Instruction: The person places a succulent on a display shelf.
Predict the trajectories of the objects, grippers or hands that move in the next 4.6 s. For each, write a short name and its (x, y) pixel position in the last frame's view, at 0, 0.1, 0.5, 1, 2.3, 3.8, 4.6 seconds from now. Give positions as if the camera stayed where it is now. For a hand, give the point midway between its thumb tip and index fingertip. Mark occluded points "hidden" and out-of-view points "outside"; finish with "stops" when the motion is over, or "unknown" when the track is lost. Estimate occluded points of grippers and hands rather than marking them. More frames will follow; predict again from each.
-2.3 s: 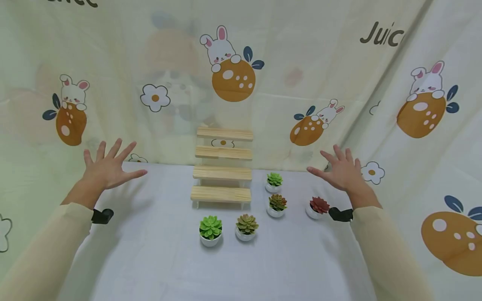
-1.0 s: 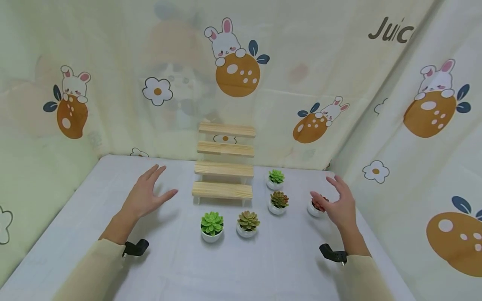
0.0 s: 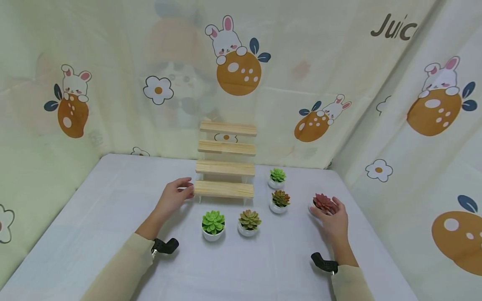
red succulent in white pot: (323, 205) (323, 205) (322, 205) (321, 204) (275, 162) (233, 129) (227, 123)
right hand: (328, 200) (328, 201) (325, 204) (322, 203) (279, 163) (239, 131) (232, 127)

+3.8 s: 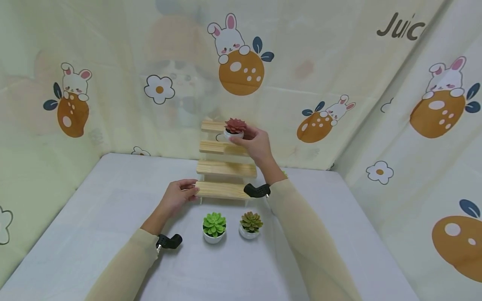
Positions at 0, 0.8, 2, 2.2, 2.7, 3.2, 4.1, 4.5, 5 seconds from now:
red succulent in white pot: (235, 130) (229, 123) (219, 117) stops
right hand: (241, 132) (234, 127) (226, 121) (226, 122) (226, 122) (238, 126) (274, 158) (283, 174) (290, 189)

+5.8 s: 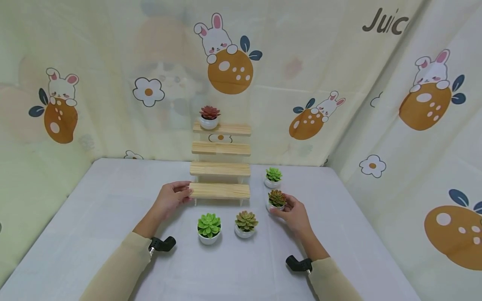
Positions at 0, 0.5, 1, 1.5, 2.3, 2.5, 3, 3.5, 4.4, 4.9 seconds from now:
dark green and red-tipped succulent in white pot: (276, 201) (276, 201) (275, 200) (269, 197) (260, 177) (259, 171) (254, 159) (251, 141) (243, 123) (241, 119)
right hand: (281, 199) (282, 200) (280, 200) (274, 196) (266, 178) (264, 172) (261, 160) (258, 143) (251, 126) (250, 122)

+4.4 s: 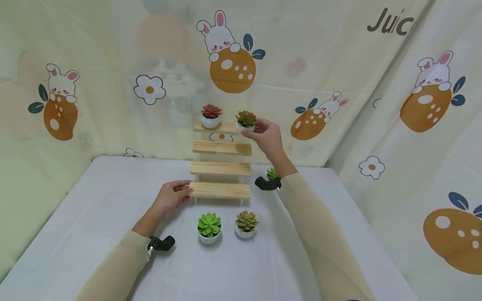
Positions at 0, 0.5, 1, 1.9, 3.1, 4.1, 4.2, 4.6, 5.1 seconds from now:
right hand: (253, 125) (251, 121) (250, 120) (247, 122) (260, 136) (286, 172) (286, 174) (284, 176) (282, 176)

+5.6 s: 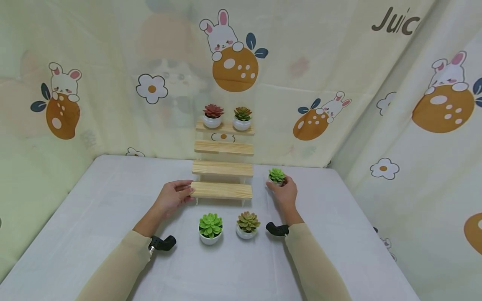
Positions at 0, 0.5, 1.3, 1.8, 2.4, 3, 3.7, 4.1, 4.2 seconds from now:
small bright green succulent in white pot: (276, 178) (276, 179) (277, 180) (273, 177) (265, 168) (250, 158) (231, 151) (225, 145) (222, 145)
right hand: (282, 178) (280, 180) (281, 180) (278, 178) (269, 169) (256, 160) (239, 153) (232, 149) (230, 148)

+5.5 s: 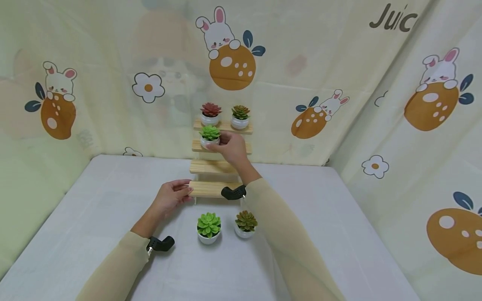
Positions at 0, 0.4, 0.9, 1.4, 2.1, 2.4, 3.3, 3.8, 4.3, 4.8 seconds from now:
right hand: (219, 141) (218, 140) (220, 140) (233, 146) (247, 165) (249, 173) (252, 207) (254, 218) (253, 222) (253, 222)

